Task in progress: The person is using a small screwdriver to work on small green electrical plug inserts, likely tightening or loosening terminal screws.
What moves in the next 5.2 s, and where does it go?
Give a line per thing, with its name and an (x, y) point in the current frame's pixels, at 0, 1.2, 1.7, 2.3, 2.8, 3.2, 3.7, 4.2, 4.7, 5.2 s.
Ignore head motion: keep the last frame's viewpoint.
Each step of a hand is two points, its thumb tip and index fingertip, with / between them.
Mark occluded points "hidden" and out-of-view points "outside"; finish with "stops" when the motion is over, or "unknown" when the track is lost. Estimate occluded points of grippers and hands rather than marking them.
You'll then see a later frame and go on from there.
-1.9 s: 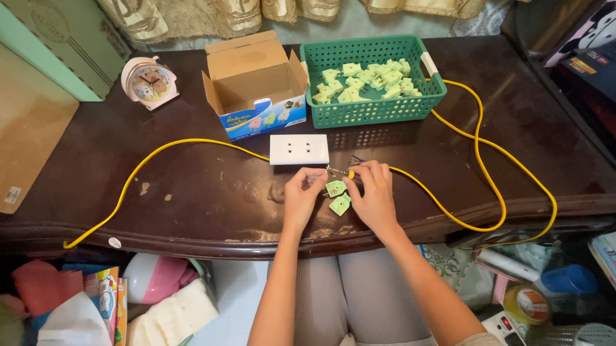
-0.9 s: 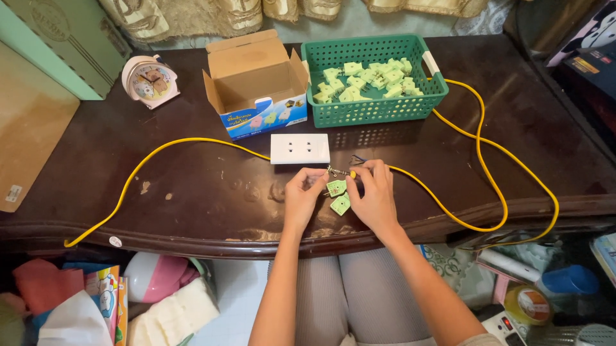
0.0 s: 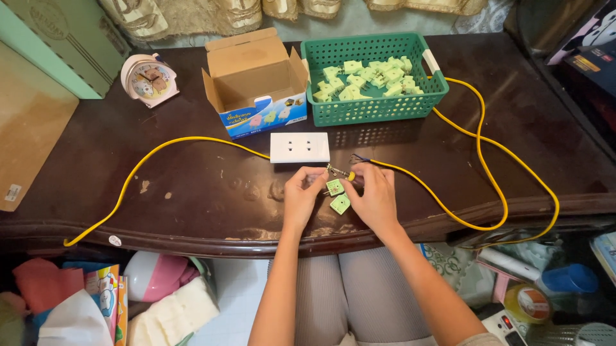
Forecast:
small screwdriver with red and yellow handle: (351, 176) (352, 175) (355, 180) (353, 192) (353, 191) (353, 191) (355, 189) (363, 178) stops
green plug cover half: (341, 204) (341, 204) (341, 204) (334, 196) (335, 194) (336, 195) stops
small brass plug pin: (328, 168) (327, 169) (318, 167) (312, 175) stops
left hand: (328, 175)/(326, 171) (328, 175)/(326, 170) (317, 176)/(317, 173) (308, 181)/(307, 178) (339, 204)/(332, 192) (332, 196)/(326, 190) (342, 203)/(330, 186) (338, 200)/(330, 186) (341, 200)/(330, 183) (410, 229)/(411, 210)
right hand: (341, 182)/(352, 172) (343, 181)/(352, 172) (346, 185)/(349, 175) (345, 197)/(346, 183) (345, 194)/(341, 185) (345, 192)/(340, 183) (346, 190)/(342, 184) (344, 176)/(359, 178) (348, 174)/(364, 181) (352, 172)/(363, 180)

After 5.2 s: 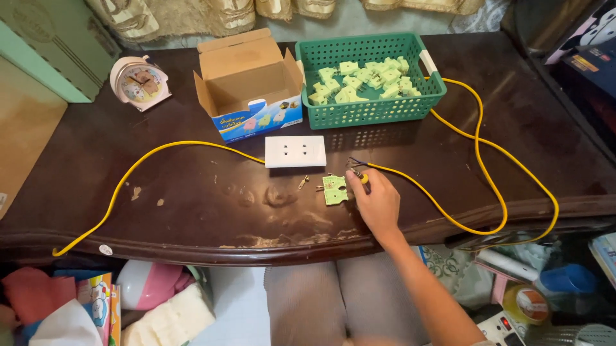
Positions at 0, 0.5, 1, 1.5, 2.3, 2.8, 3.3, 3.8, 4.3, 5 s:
small screwdriver with red and yellow handle: (364, 179) (363, 177) (363, 177) (362, 191) (364, 174) (365, 173) (366, 173) (354, 177) stops
small brass plug pin: (304, 181) (304, 181) (304, 181) (304, 181) hidden hidden hidden (329, 164) stops
left hand: (410, 242)/(410, 223) (435, 209)/(440, 181) (231, 221)/(243, 211) outside/(410, 305) (325, 193)/(325, 190) (313, 194)/(318, 190) (315, 190)/(317, 190) (325, 173)/(324, 168) stops
right hand: (349, 176)/(360, 183) (348, 174)/(359, 180) (348, 175)/(359, 181) (347, 188)/(358, 194) (357, 176)/(359, 167) (358, 176)/(361, 171) (356, 175)/(361, 171) (346, 181)/(350, 174) (343, 184)/(348, 175) (342, 185)/(348, 174)

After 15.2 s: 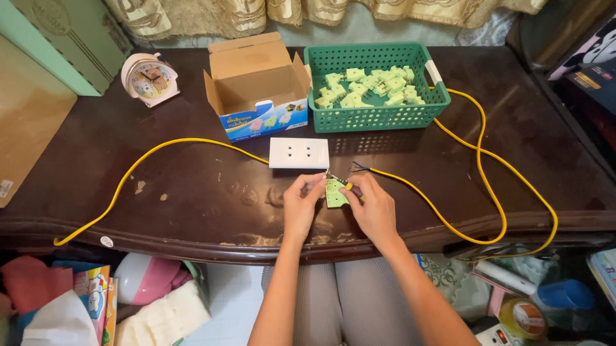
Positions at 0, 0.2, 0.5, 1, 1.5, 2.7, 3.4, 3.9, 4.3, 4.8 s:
small screwdriver with red and yellow handle: (349, 186) (349, 186) (351, 183) (351, 187) (353, 182) (399, 155) (408, 156) stops
small brass plug pin: (326, 174) (327, 174) (329, 174) (330, 174) (328, 174) (328, 179) (329, 177) (328, 176) (327, 177) (309, 179)
left hand: (325, 182)/(324, 174) (326, 181)/(325, 174) (326, 183)/(326, 175) (328, 183)/(327, 175) (326, 182)/(325, 174) (325, 182)/(323, 176) (325, 180)/(318, 161) (323, 182)/(311, 157) (321, 181)/(310, 159) (312, 185)/(305, 174)
right hand: (340, 192)/(349, 184) (340, 191)/(350, 183) (344, 186)/(348, 182) (342, 189)/(353, 184) (347, 185)/(353, 177) (390, 165)/(397, 163) (361, 175)/(360, 173) (357, 181)/(357, 178) (362, 180)/(363, 178) (369, 181)/(368, 179)

